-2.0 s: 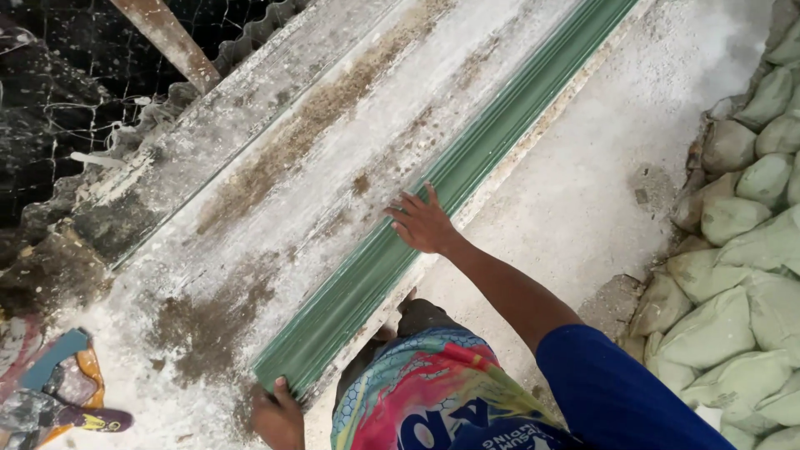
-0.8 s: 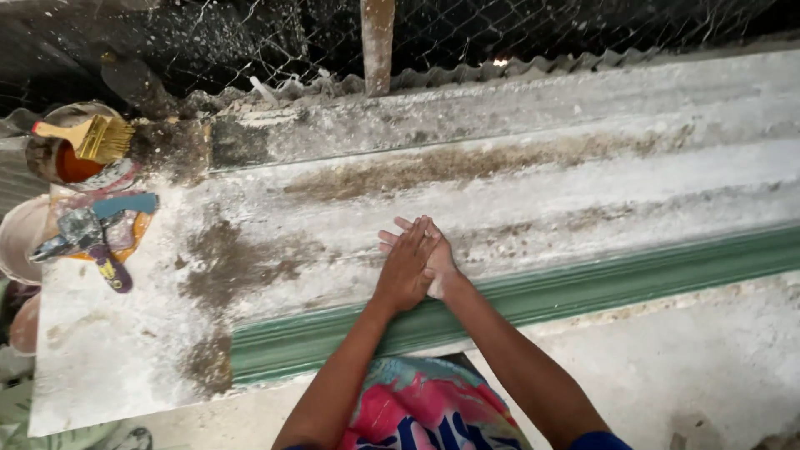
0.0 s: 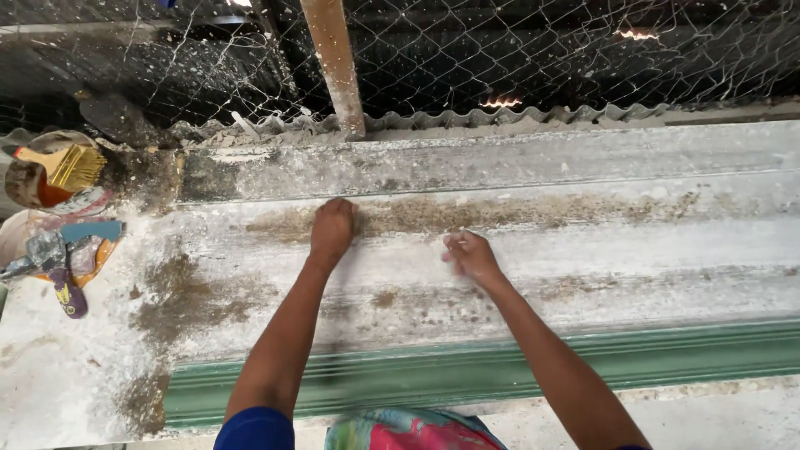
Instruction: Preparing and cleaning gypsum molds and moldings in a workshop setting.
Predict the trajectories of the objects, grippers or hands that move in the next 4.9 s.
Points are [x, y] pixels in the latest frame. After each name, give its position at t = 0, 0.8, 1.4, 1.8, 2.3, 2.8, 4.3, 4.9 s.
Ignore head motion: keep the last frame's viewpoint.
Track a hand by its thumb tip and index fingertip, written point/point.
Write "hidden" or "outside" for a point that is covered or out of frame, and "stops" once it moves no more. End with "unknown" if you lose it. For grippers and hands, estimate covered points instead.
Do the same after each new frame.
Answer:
olive green cornice mold: [538, 160] [523, 168] [525, 168] [572, 177] [602, 201] [551, 208] [604, 211] [530, 235]
left hand: [357, 208]/[352, 209] [351, 190]/[337, 148] [343, 179]/[331, 161] [343, 187]/[337, 186] [370, 233]/[362, 225] [369, 242]/[367, 236] [381, 208]/[377, 191] [373, 229]/[367, 212]
right hand: [448, 242]/[447, 241] [479, 171]/[487, 141] [477, 170]/[489, 152] [498, 195]/[500, 181] [509, 228]/[508, 213] [515, 240]/[516, 225] [536, 200]/[543, 187] [532, 226]/[539, 213]

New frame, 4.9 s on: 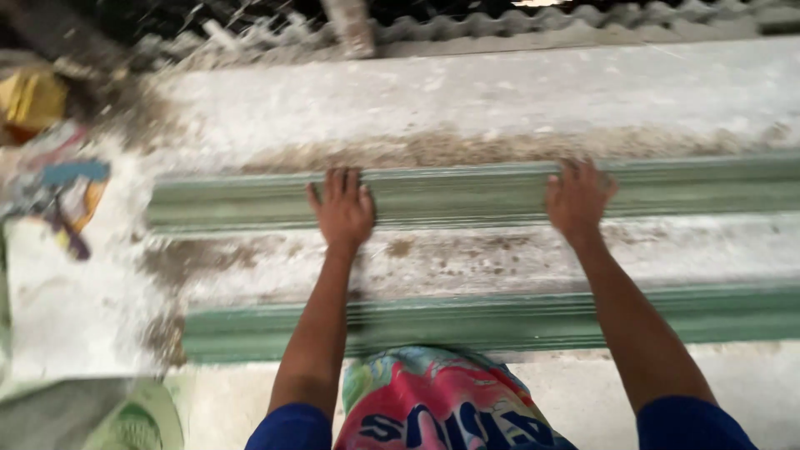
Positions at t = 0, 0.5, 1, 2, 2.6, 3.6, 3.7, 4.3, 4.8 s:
olive green cornice mold: [550, 190] [515, 192] [506, 198] [595, 214] [515, 199] [458, 194] stops
left hand: [364, 191]/[356, 171] [350, 202]/[337, 181] [163, 236]/[158, 236] [206, 221]/[201, 224] [220, 233]/[221, 240] [191, 297]/[168, 268] [238, 314]/[223, 282] [167, 316]/[158, 289] [28, 321]/[11, 298]
right hand: [553, 178]/[562, 162] [535, 181]/[537, 167] [494, 193]/[507, 172] [490, 212]/[501, 192] [494, 195]/[508, 174] [283, 285]/[281, 270] [262, 278]/[245, 271] [173, 283]/[184, 269] [99, 310]/[104, 312]

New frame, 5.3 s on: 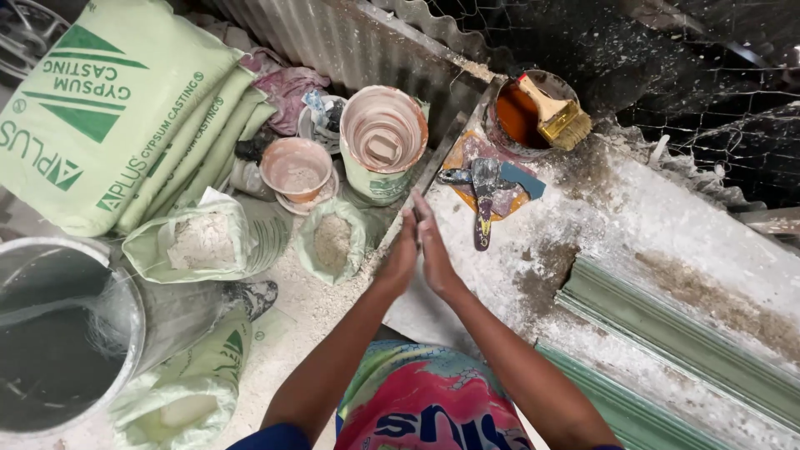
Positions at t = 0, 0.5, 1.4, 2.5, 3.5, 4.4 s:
plaster-coated orange mixing bucket: [384, 129] [384, 129] [389, 122] [424, 263] [447, 296] [447, 296]
white gypsum block: [382, 148] [382, 148] [382, 148] [402, 264] [444, 252] [447, 253]
left hand: [418, 225]/[411, 209] [382, 202]/[384, 210] [373, 162]/[371, 164] [361, 296]/[359, 298] [464, 267]/[440, 234] [453, 256]/[452, 229]
right hand: [423, 220]/[412, 191] [427, 237]/[426, 214] [417, 247]/[416, 226] [423, 279]/[431, 254] [474, 265]/[472, 235] [488, 250]/[477, 245]

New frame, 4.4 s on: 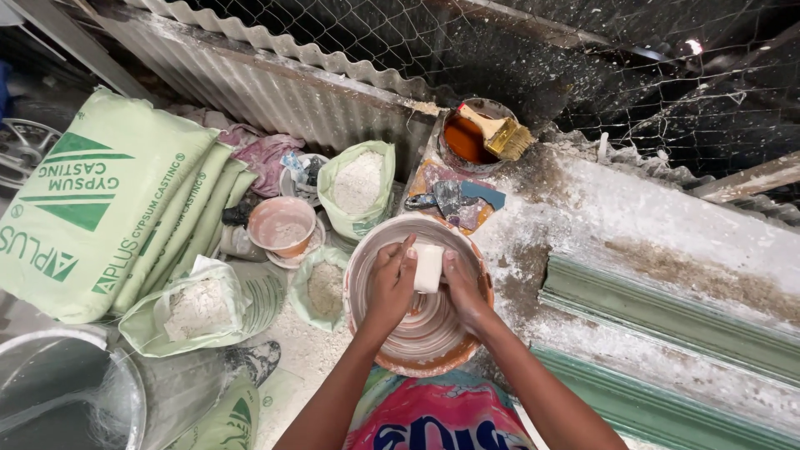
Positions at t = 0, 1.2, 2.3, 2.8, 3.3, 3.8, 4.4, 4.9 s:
white gypsum block: [426, 267] [422, 266] [420, 285] [420, 294] [404, 304] [412, 301] [415, 273] [420, 259]
putty knife with purple and yellow handle: [449, 201] [449, 201] [449, 201] [449, 201] [453, 194] [453, 204] [426, 180] [407, 291]
left hand: [415, 257]/[413, 235] [446, 268]/[406, 248] [439, 282]/[412, 272] [415, 275]/[422, 268] [472, 213]/[470, 212] [458, 239]/[443, 240] [412, 209]/[412, 194] [406, 321]/[396, 303]
right hand: [444, 246]/[440, 248] [448, 267]/[420, 275] [442, 316]/[428, 272] [429, 319]/[439, 286] [424, 320]/[430, 292] [426, 312]/[439, 284] [432, 296]/[444, 258] [430, 296]/[442, 261]

